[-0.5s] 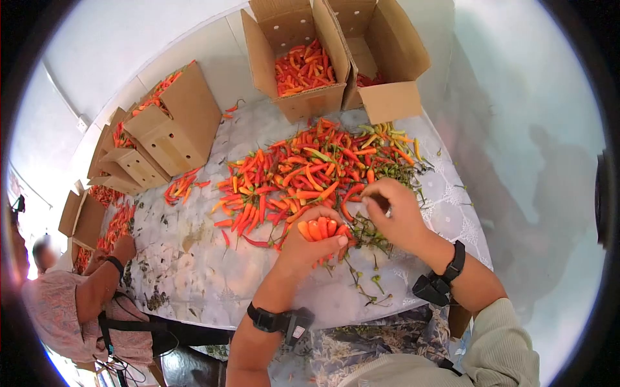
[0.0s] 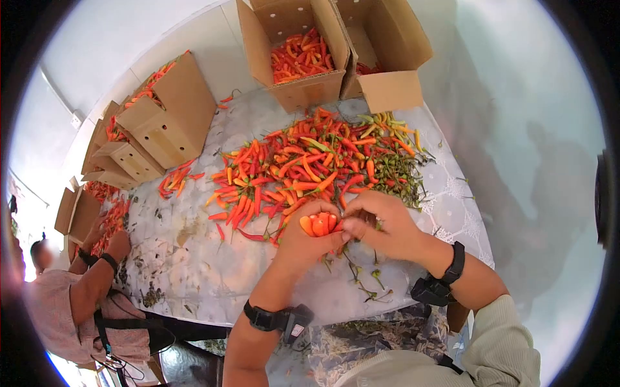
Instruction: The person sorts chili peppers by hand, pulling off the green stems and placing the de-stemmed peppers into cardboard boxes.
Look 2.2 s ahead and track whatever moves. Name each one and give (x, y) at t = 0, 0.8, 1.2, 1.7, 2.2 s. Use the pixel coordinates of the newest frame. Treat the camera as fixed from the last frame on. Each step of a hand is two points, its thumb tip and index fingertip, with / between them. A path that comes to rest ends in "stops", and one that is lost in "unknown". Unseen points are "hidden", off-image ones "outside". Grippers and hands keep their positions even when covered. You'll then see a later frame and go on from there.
bunch of orange-red chili peppers: (320, 224) (315, 220) (310, 216) (304, 214) (305, 215)
orange chili pepper: (370, 170) (370, 170) (372, 182) (382, 222) (382, 222)
left hand: (347, 234)/(336, 219) (337, 219)/(330, 212) (332, 214)/(325, 206) (324, 209)/(322, 205) (328, 210)/(322, 206)
right hand: (348, 225)/(352, 217) (374, 183)/(380, 161) (373, 188)/(366, 165) (390, 157)/(394, 139) (382, 200)/(381, 191)

